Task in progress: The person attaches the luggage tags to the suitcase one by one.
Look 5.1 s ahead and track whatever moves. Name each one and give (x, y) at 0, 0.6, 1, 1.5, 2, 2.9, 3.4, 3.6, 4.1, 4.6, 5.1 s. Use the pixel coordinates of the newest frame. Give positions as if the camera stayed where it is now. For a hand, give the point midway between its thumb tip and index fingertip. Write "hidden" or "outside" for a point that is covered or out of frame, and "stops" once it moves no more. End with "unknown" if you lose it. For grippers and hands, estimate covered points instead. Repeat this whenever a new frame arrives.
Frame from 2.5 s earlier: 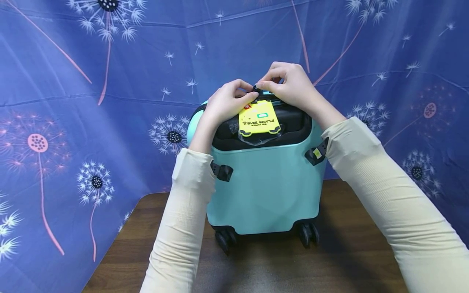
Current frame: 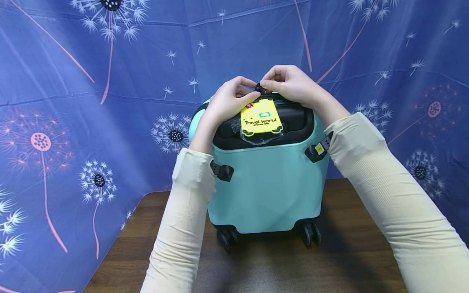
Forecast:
left hand: (263, 88) (261, 90) (260, 90) (261, 90) (261, 90) (262, 92) (262, 92) (263, 92) (262, 92) (261, 93) (260, 109)

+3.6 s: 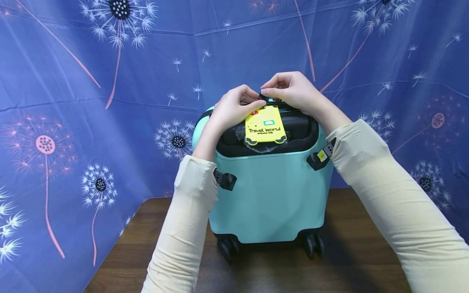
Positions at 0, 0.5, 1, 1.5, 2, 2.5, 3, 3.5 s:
left hand: (266, 100) (266, 99) (264, 100) (264, 116) (264, 130) (262, 128) (261, 133) (260, 133)

